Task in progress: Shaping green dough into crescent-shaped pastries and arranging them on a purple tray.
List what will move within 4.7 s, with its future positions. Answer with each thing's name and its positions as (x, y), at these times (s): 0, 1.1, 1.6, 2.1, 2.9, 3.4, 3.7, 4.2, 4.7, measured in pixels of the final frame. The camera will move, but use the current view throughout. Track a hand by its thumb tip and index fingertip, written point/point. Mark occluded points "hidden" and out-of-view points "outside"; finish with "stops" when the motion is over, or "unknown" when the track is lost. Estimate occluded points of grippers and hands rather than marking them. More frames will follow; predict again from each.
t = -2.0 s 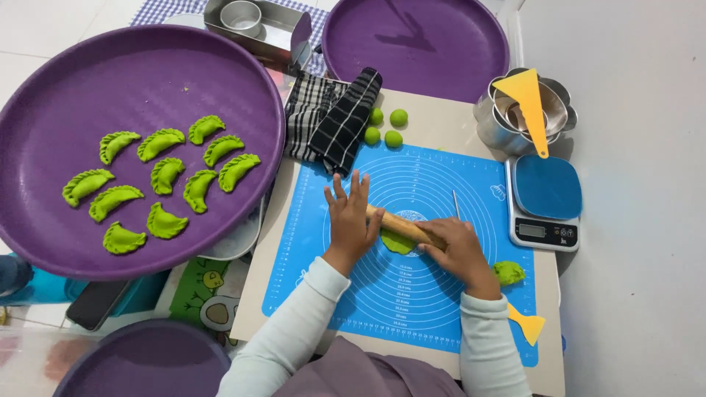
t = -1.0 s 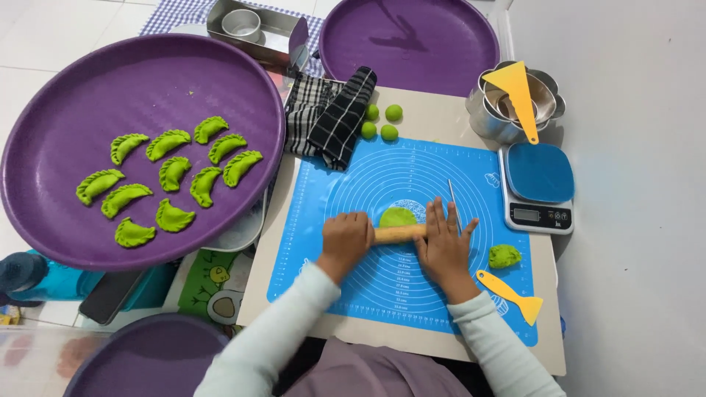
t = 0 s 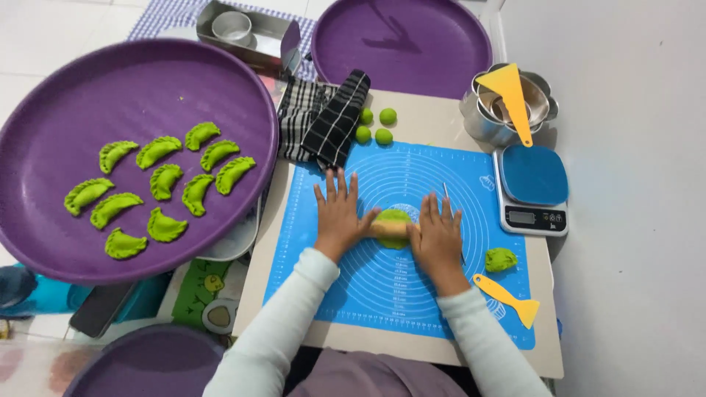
wooden rolling pin: (389, 230) (390, 215) (392, 238) (391, 232) (391, 225) (391, 233) (391, 217) (391, 221) (392, 234)
left hand: (381, 211)/(354, 176) (383, 178)/(359, 149) (374, 222)/(358, 193) (377, 212)/(358, 185) (376, 204)/(355, 174) (378, 222)/(359, 194) (376, 193)/(356, 163) (376, 203)/(354, 171) (381, 229)/(361, 198)
right hand: (408, 225)/(424, 198) (402, 184)/(426, 158) (408, 229)/(420, 204) (408, 217)/(417, 196) (405, 202)/(419, 181) (408, 223)/(419, 199) (403, 195)/(420, 166) (403, 202)/(416, 178) (408, 231)/(419, 205)

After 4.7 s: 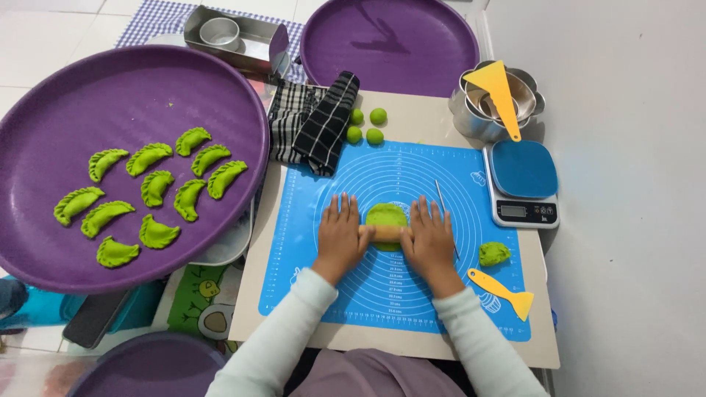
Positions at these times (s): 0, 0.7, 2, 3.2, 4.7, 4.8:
wooden rolling pin: (386, 234) (385, 230) (390, 246) (391, 249) (390, 241) (389, 235)
left hand: (375, 229)/(354, 199) (374, 223)/(355, 191) (372, 258)/(357, 222) (383, 273)/(363, 234) (389, 250)/(368, 212) (388, 239)/(369, 204)
right hand: (402, 230)/(412, 204) (397, 218)/(408, 195) (402, 254)/(417, 222) (404, 263)/(421, 228) (403, 225)/(415, 203) (400, 213)/(413, 190)

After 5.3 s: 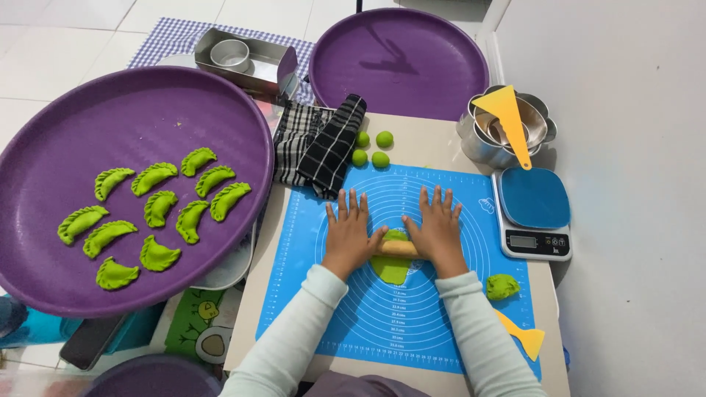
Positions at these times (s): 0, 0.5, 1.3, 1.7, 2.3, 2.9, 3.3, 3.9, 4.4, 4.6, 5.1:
wooden rolling pin: (395, 248) (391, 276) (394, 257) (391, 275) (394, 253) (390, 275) (394, 251) (391, 275) (392, 261) (394, 251) (393, 263)
left hand: (388, 228)/(363, 197) (386, 293)/(365, 249) (390, 248)/(367, 212) (388, 291)/(366, 246) (392, 238)/(368, 206) (391, 293)/(369, 248) (391, 237)/(367, 205) (392, 291)/(367, 246) (386, 259)/(366, 221) (391, 237)/(363, 204) (388, 263)/(362, 223)
right hand: (404, 217)/(424, 191) (403, 273)/(415, 243) (399, 233)/(417, 207) (402, 271)/(413, 239) (397, 224)/(419, 197) (400, 269)/(415, 238) (396, 224)/(420, 192) (400, 269)/(412, 239) (395, 242)/(411, 214) (394, 224)/(415, 196) (396, 244)/(411, 218)

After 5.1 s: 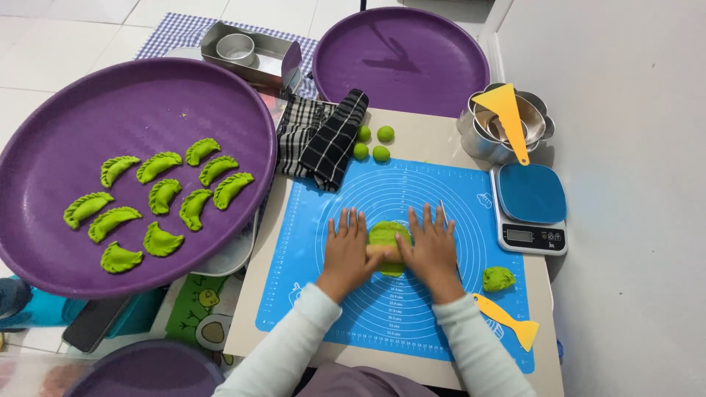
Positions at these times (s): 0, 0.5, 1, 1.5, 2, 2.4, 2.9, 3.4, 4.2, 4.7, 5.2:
wooden rolling pin: (392, 254) (392, 265) (392, 239) (394, 270) (393, 245) (393, 243) (391, 266) (392, 239) (392, 270) (393, 244) (392, 250)
left hand: (387, 254)/(363, 215) (394, 283)/(365, 235) (394, 226)/(362, 186) (394, 298)/(365, 243) (395, 243)/(369, 200) (397, 238)/(366, 195) (395, 289)/(367, 236) (395, 221)/(363, 187) (392, 297)/(364, 241) (398, 237)/(370, 192) (398, 261)/(372, 205)
right hand: (395, 235)/(410, 211) (403, 260)/(407, 228) (389, 206)/(411, 181) (394, 274)/(408, 239) (391, 224)/(409, 195) (390, 220)/(409, 193) (393, 265)/(405, 234) (391, 215)/(416, 185) (391, 278)/(407, 241) (389, 220)/(412, 193) (389, 231)/(408, 204)

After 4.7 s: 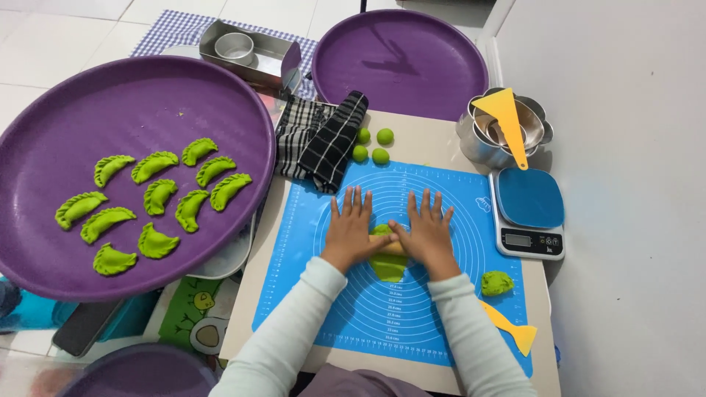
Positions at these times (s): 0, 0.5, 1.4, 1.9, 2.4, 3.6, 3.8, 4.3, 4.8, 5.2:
wooden rolling pin: (392, 247) (391, 253) (390, 253) (388, 256) (390, 268) (446, 238) stops
flattened green dough piece: (387, 255) (388, 254) (387, 254) (387, 253) (390, 250) (392, 255) (393, 258) (411, 271) (380, 263) (379, 261)
left hand: (398, 240)/(370, 194) (397, 265)/(371, 207) (396, 263)/(371, 209) (398, 270)/(372, 216) (384, 277)/(371, 240) (391, 237)/(389, 229) (394, 240)/(392, 234) (409, 260)/(407, 251) (374, 261)/(360, 234) (366, 258)/(362, 238)
right hand: (388, 222)/(411, 195) (389, 234)/(407, 207) (389, 235)/(404, 209) (390, 245)/(401, 222) (387, 278)/(396, 258) (459, 235)/(429, 241) stops

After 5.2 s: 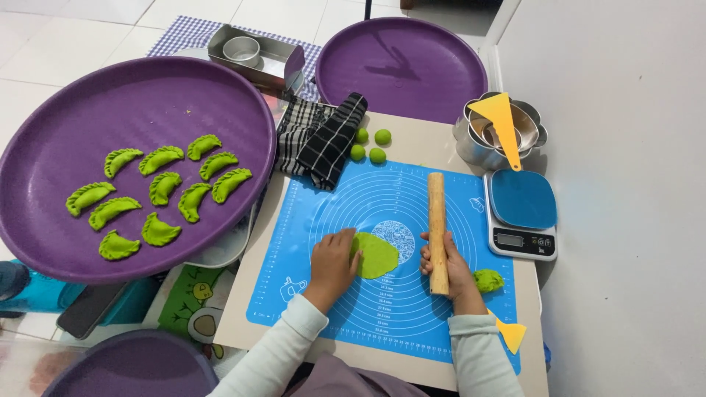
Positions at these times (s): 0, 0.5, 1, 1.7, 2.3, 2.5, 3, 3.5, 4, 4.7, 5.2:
wooden rolling pin: (438, 234) (437, 234) (437, 233) (437, 233) (437, 233) (437, 233) (401, 227) (376, 242) (372, 243) (372, 258) (373, 232)
left hand: (359, 251)/(355, 232) (368, 244)/(363, 243) (360, 239)/(350, 218) (382, 243)/(381, 237) (358, 240)/(352, 223) (363, 251)/(355, 231) (348, 239)/(334, 212) (357, 211)/(346, 190) (364, 220)/(344, 197) (361, 259)/(341, 223) (365, 204)/(342, 175)
right hand: (449, 230)/(421, 235) (448, 231)/(420, 236) (448, 230)/(421, 236) (447, 230)/(420, 235) (447, 230)/(420, 236) (447, 230)/(420, 235) (398, 248)/(403, 235) (382, 254)/(381, 235) (376, 230)/(392, 208) (384, 250)/(394, 225) (379, 204)/(396, 184)

